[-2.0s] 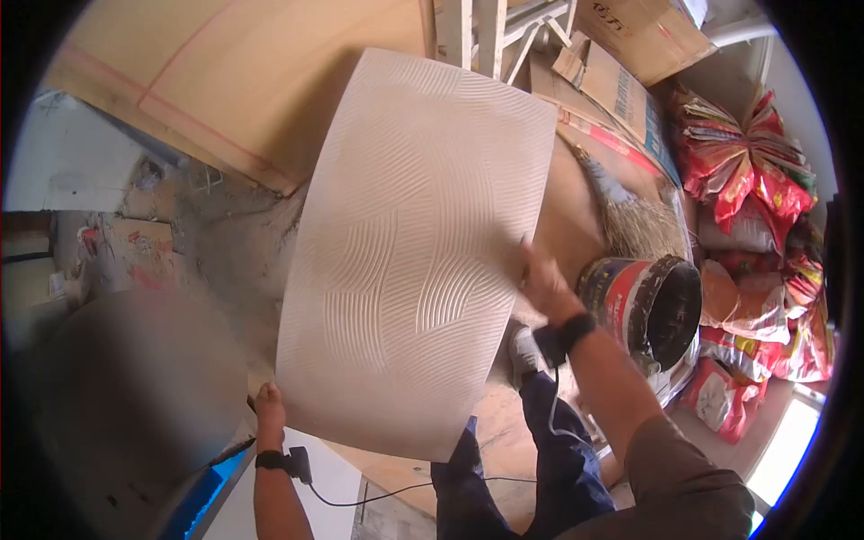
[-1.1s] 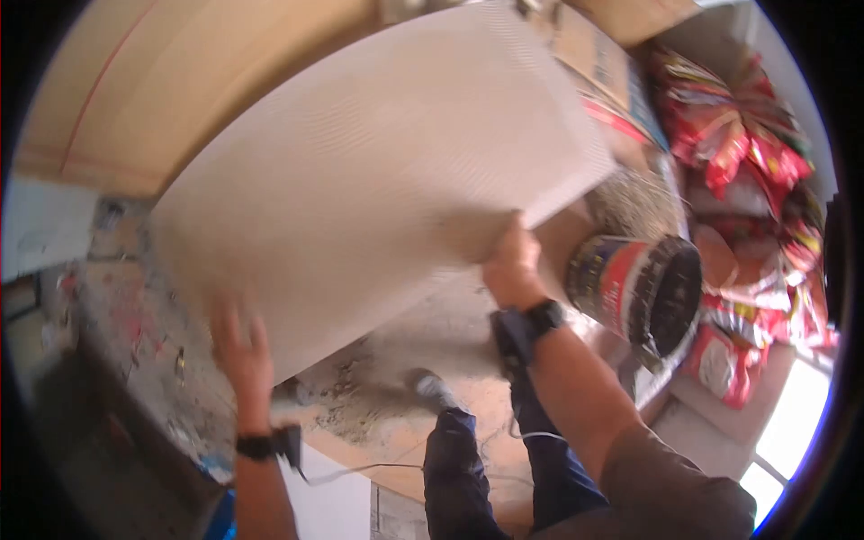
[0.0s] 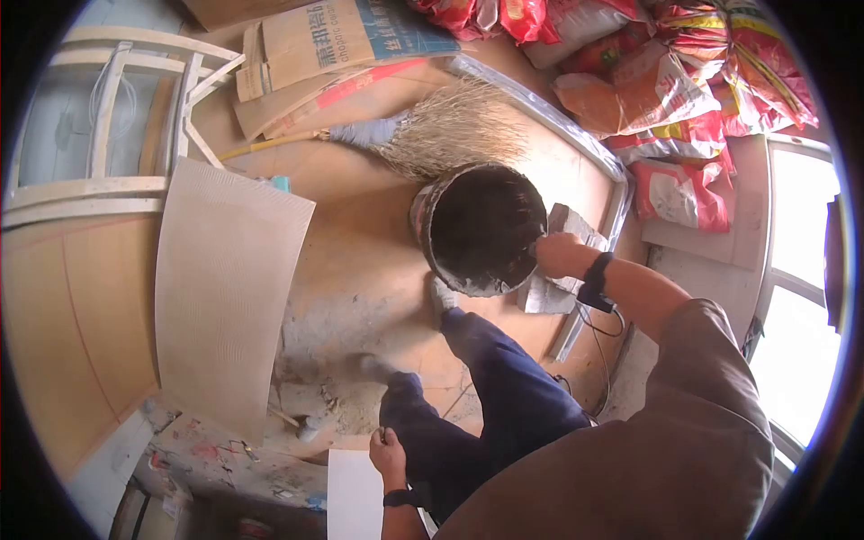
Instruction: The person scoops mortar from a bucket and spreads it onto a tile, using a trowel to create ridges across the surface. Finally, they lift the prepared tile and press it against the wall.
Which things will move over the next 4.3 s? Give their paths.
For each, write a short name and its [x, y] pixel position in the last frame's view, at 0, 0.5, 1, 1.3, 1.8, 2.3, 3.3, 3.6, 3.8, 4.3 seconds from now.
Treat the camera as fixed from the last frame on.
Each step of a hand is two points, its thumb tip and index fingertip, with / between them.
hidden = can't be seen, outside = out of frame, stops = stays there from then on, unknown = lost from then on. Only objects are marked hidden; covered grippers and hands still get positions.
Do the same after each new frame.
mortar trowel: [524, 256] [474, 233] [453, 244] [443, 250] [470, 204] [467, 223] [461, 252] [460, 221] [477, 218] [227, 302]
left hand: [390, 430]/[383, 430] [400, 393]/[391, 389] [408, 396]/[401, 393] [414, 387]/[407, 384] [411, 384]/[403, 382] [406, 389]/[399, 385] [420, 376]/[413, 373] [421, 383]/[415, 384] [416, 391]/[409, 393] [384, 409]/[381, 409]
right hand: [548, 265]/[549, 263] [491, 253]/[499, 255] [501, 261]/[501, 261] [453, 261]/[455, 270] [480, 218]/[480, 230] [501, 216]/[503, 217] [464, 257]/[460, 249] [481, 244]/[481, 233] [501, 254]/[505, 242] [255, 333]/[266, 315]

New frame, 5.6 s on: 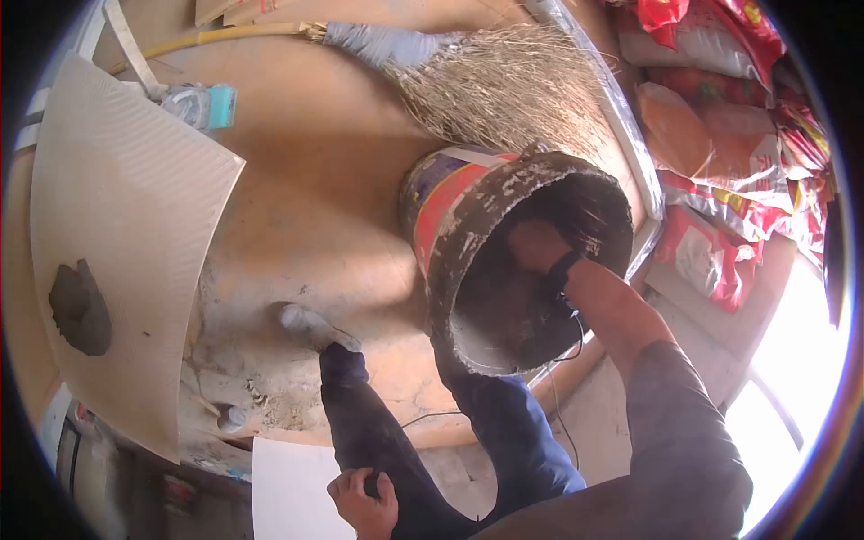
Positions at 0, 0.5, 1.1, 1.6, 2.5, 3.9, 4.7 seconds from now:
mortar trowel: hidden hidden [511, 248] [104, 361] hidden hidden hidden
left hand: [381, 476]/[370, 472] [382, 477]/[371, 474] [380, 478]/[371, 477] [342, 490]/[337, 481] [354, 484]/[346, 479] [363, 477]/[356, 474] [356, 478]/[347, 475]
right hand: [527, 252]/[528, 249] [480, 268]/[479, 259] [546, 307]/[550, 282] [139, 420]/[144, 390] [538, 251]/[539, 248] [527, 249]/[532, 246] [465, 246]/[462, 235]

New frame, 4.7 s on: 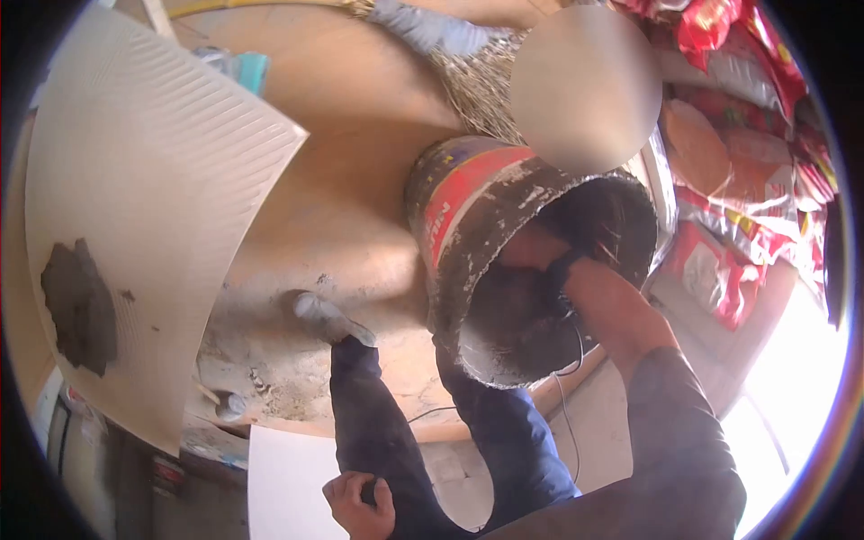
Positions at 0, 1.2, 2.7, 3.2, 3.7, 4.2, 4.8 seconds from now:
mortar trowel: hidden [109, 336] hidden hidden [510, 245] [489, 524] outside
left hand: [380, 482]/[371, 479] [362, 489]/[357, 481] [373, 485]/[364, 480] [383, 480]/[373, 475] [389, 480]/[381, 480] [375, 488]/[369, 481] [359, 492]/[355, 485]
right hand: [498, 245]/[494, 234] [164, 388]/[159, 347] [520, 217]/[517, 215] [494, 263]/[502, 254] [527, 272]/[533, 254] outside outside

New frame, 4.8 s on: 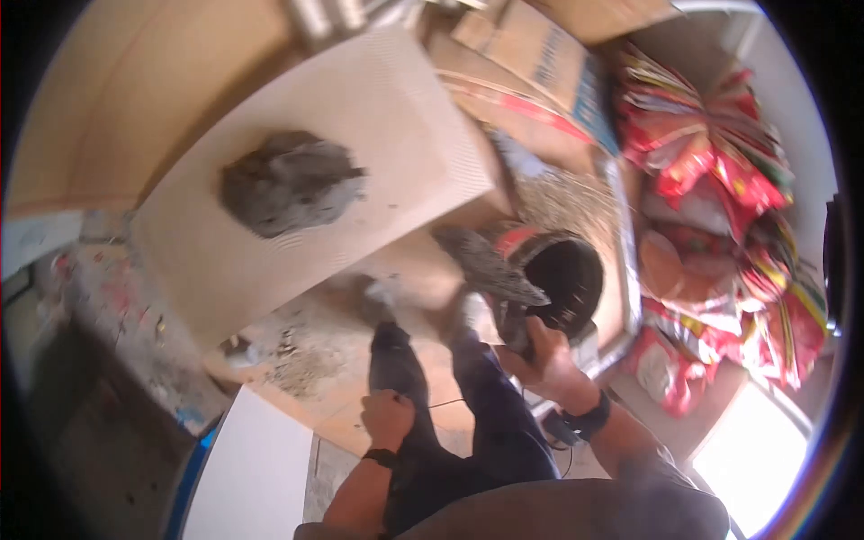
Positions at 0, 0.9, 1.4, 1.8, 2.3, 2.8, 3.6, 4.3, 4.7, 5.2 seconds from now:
large beige ribbed tile: [308, 182] [308, 182] [308, 182] [308, 182] [308, 182] [308, 182] [307, 204] [312, 206] [303, 210] [309, 206]
mortar trowel: [497, 277] hidden hidden [522, 283] [557, 305] [237, 226] [277, 198] [249, 270] [272, 296] [307, 176]
left hand: [402, 400]/[397, 398] [414, 401]/[407, 398] [418, 396]/[412, 393] [416, 399]/[411, 399] [370, 419]/[359, 412] [267, 408]/[254, 397] [218, 331]/[206, 325] [213, 345]/[203, 327] [203, 350]/[196, 331] [210, 352]/[198, 328]
right hand: [499, 355]/[516, 333] [536, 291]/[537, 293] [506, 302]/[506, 302] [529, 308]/[532, 302] [574, 375]/[578, 352] [255, 308]/[285, 289] [313, 236]/[331, 219] [276, 310]/[296, 300] [274, 348]/[288, 345] [324, 190]/[324, 222]

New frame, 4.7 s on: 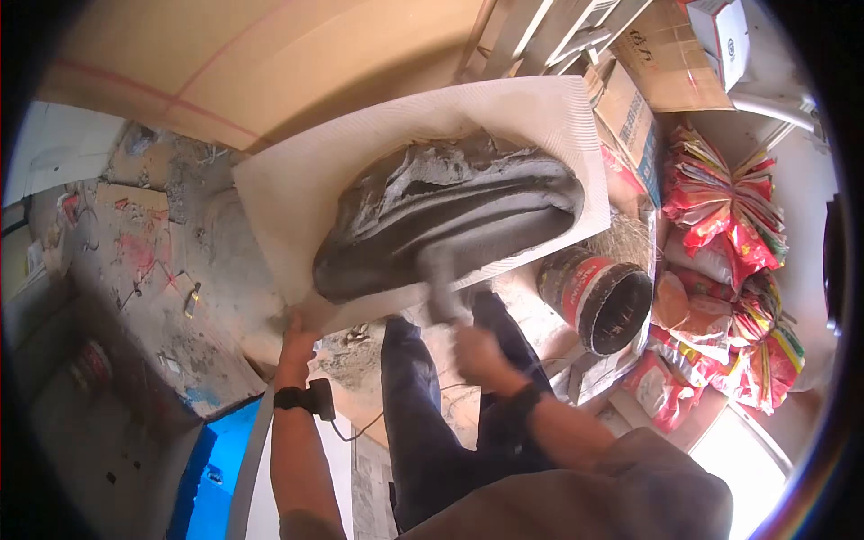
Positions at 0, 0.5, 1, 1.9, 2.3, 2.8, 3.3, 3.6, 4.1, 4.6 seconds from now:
large beige ribbed tile: [425, 202] [428, 200] [430, 191] [430, 182] [428, 182] [427, 195] stops
mortar trowel: [443, 286] [538, 191] [356, 260] [284, 212] [348, 297] [355, 324] [331, 186] [489, 165] [526, 186] [573, 140]
left hand: [318, 336]/[296, 313] [323, 338]/[297, 309] [318, 338]/[295, 307] [317, 338]/[294, 310] [302, 338]/[290, 314] [397, 416]/[392, 406] [412, 404]/[407, 400] [416, 398]/[409, 395] [423, 391]/[415, 388] [440, 383]/[432, 379]
right hand: [446, 338]/[450, 336] [557, 209]/[544, 233] [380, 285]/[387, 310] [303, 221]/[311, 247] [368, 324]/[391, 325] [393, 358]/[410, 346] [363, 227]/[378, 216] [495, 206]/[506, 212] [548, 221]/[556, 223] [583, 156]/[570, 176]

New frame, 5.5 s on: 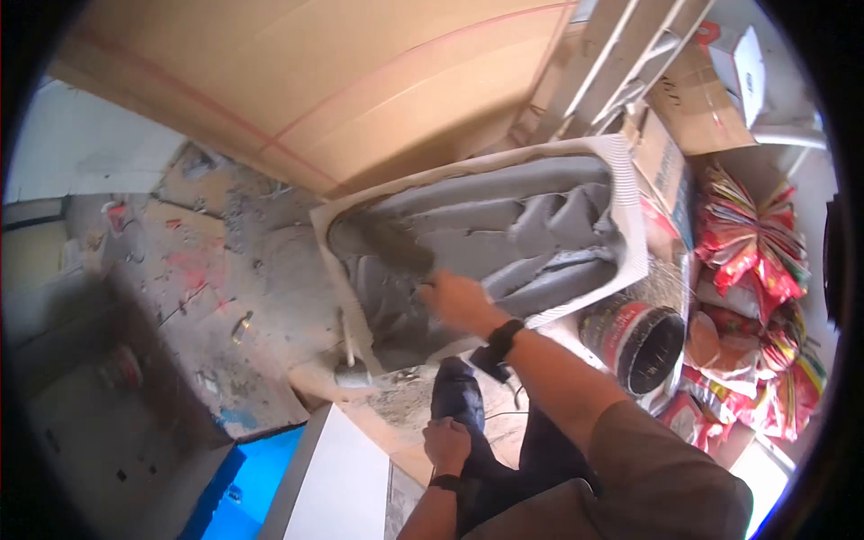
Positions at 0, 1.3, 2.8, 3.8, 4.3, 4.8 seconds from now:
mortar trowel: [398, 251] [632, 286] hidden hidden [617, 338] [656, 334]
left hand: [457, 425]/[452, 422] [477, 429]/[470, 426] [504, 418]/[496, 418] [515, 416]/[508, 414] [524, 414]/[519, 411] [520, 407]/[513, 406]
right hand: [428, 286]/[444, 285] [639, 305]/[632, 319] [646, 358]/[643, 358] [617, 337]/[613, 343] [615, 339]/[614, 337] [653, 359]/[654, 359]

